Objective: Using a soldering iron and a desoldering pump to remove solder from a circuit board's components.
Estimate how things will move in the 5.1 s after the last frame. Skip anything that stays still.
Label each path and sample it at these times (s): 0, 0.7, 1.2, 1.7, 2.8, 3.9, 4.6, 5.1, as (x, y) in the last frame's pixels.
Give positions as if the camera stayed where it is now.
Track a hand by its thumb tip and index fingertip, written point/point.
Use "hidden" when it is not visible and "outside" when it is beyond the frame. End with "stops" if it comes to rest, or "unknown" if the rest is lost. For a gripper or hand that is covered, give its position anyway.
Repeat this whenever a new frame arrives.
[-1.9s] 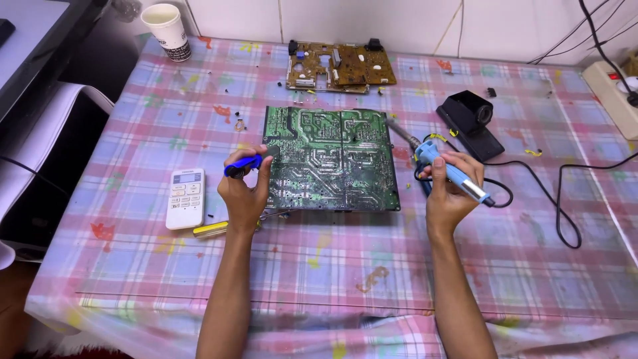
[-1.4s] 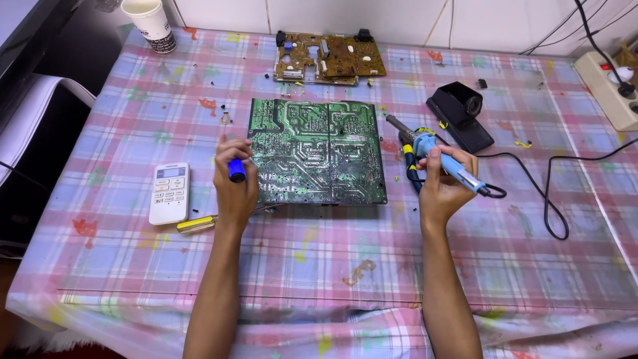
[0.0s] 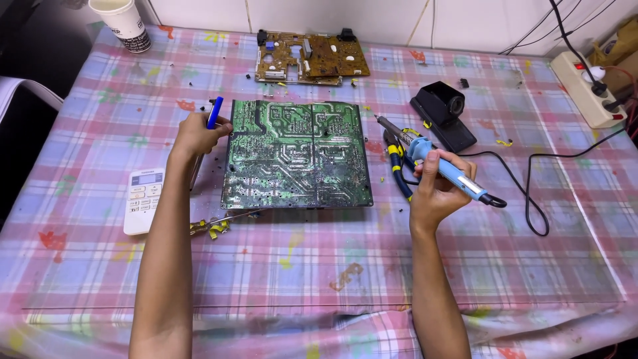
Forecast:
light blue soldering iron: (425, 153) (413, 154) (392, 157) (377, 161) (348, 165) (316, 102) (360, 150) (350, 158)
blue and silver desoldering pump: (205, 140) (179, 142) (180, 120) (255, 136) (244, 140) (235, 138) stops
green circuit board: (297, 153) (271, 153) stops
left hand: (227, 130)/(227, 126) (199, 136)/(197, 129) (200, 114)/(192, 103) (268, 136)/(258, 123) (256, 139)/(239, 131) (249, 138)/(234, 129) stops
right hand: (436, 151)/(439, 152) (420, 150)/(423, 152) (400, 155)/(401, 154) (386, 160)/(384, 159) (355, 163)/(357, 163) (305, 100)/(311, 97) (367, 138)/(368, 143) (358, 155)/(360, 156)

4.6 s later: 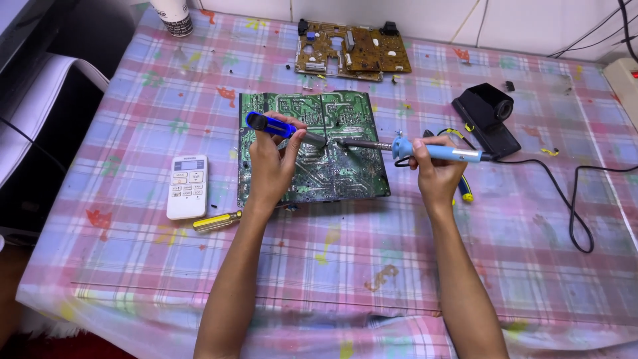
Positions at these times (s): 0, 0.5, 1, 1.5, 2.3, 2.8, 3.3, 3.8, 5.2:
light blue soldering iron: (407, 150) (399, 158) (403, 155) (399, 158) (396, 160) (400, 155) (401, 156) (397, 160) (419, 150)
right hand: (416, 138)/(415, 143) (409, 155)/(409, 157) (415, 148)/(414, 151) (407, 152)/(409, 153) (401, 158)/(403, 159) (407, 149)/(410, 149) (409, 150)/(410, 150) (403, 156)/(405, 157) (431, 139)/(428, 142)

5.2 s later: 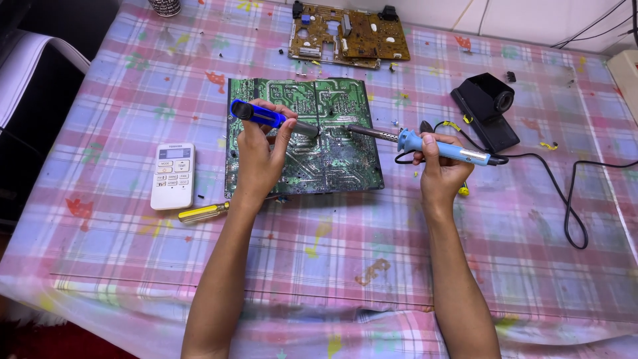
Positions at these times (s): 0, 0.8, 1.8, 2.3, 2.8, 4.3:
light blue soldering iron: (415, 143) (425, 143) (407, 85) (405, 78) (398, 74) (392, 77)
blue and silver desoldering pump: (277, 120) (277, 120) (274, 119) (276, 121) (243, 126) (222, 145)
left hand: (291, 119)/(272, 110) (292, 120)/(273, 109) (287, 118)/(269, 109) (294, 125)/(280, 110) (261, 122)/(247, 117) (225, 146)/(207, 159)
right hand: (427, 131)/(424, 134) (442, 130)/(436, 137) (409, 72)/(410, 73) (397, 69)/(404, 71) (387, 69)/(394, 71) (382, 72)/(391, 75)

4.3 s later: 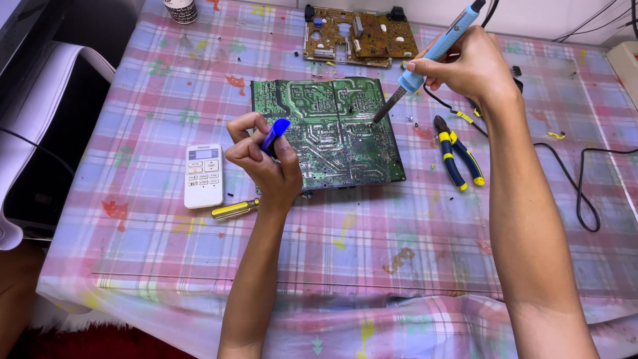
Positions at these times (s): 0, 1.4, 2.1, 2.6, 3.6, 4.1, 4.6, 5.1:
light blue soldering iron: (419, 73) (435, 116) (431, 152) (429, 160) (468, 147) (450, 148) stops
blue and silver desoldering pump: (272, 140) (338, 128) (350, 129) (351, 129) (380, 88) (338, 110) (324, 117) (322, 117)
left hand: (275, 140)/(258, 153) (350, 131)/(333, 119) (357, 134)/(347, 121) (355, 134)/(345, 121) (385, 103)/(384, 78) (350, 114)/(344, 100) (335, 118)/(319, 109) (334, 120)/(318, 108)
right hand: (409, 68)/(418, 70) (435, 108)/(439, 107) (434, 148)/(435, 148) (429, 160)/(430, 162) (480, 143)/(478, 145) (460, 141)/(460, 143) stops

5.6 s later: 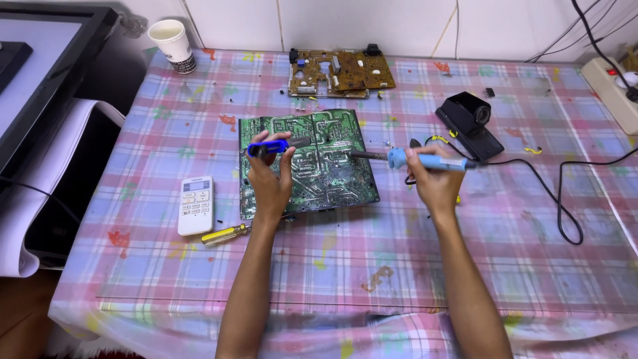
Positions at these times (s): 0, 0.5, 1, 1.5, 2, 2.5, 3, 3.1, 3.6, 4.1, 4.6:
light blue soldering iron: (403, 159) (370, 107) (362, 110) (362, 114) (361, 113) (362, 112) (361, 112) (361, 113) (383, 119) (409, 155) (367, 125)
blue and silver desoldering pump: (280, 147) (244, 161) (242, 162) (235, 180) (222, 175) (228, 168) (225, 156) (231, 152) (282, 149) (302, 151) (302, 152)
left hand: (293, 147)/(268, 133) (261, 153)/(253, 148) (240, 172)/(259, 154) (237, 172)/(223, 177) (220, 168)/(207, 178) (201, 152)/(206, 155) (214, 142)/(197, 136) (243, 139)/(212, 125) (300, 152)/(282, 139) (314, 154)/(299, 142) (315, 155)/(300, 143)
right hand: (406, 148)/(409, 153) (365, 110)/(365, 108) (357, 114)/(362, 107) (356, 119)/(362, 110) (353, 116)/(361, 111) (357, 114)/(365, 109) (354, 113)/(361, 108) (352, 113)/(361, 110) (381, 111)/(388, 115) (415, 144)/(421, 150) (357, 125)/(367, 117)

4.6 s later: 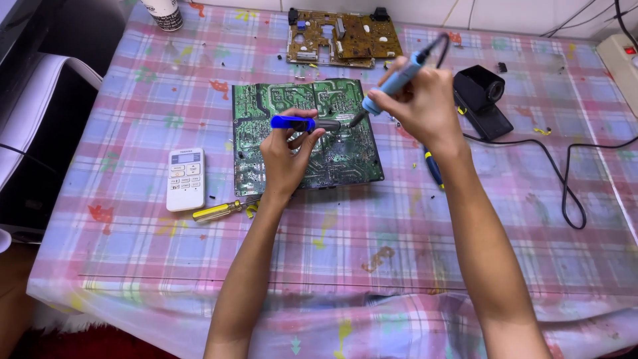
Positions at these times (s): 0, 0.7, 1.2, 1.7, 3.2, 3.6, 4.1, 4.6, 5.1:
light blue soldering iron: (381, 96) (425, 129) (422, 135) (423, 136) (387, 99) (380, 103) (389, 95) (384, 92) (376, 93)
blue and silver desoldering pump: (307, 124) (317, 128) (317, 128) (317, 127) (292, 120) stops
left hand: (321, 128)/(306, 113) (330, 133)/(318, 118) (329, 131)/(318, 117) (330, 132)/(318, 118) (310, 129)/(290, 109) (314, 129)/(296, 113) stops
right hand: (370, 95)/(381, 87) (435, 117)/(436, 124) (436, 122)/(437, 131) (435, 124)/(438, 131) (380, 88)/(391, 92) (373, 103)/(378, 99) (382, 91)/(399, 92) (375, 83)/(397, 93) (367, 95)/(378, 88)

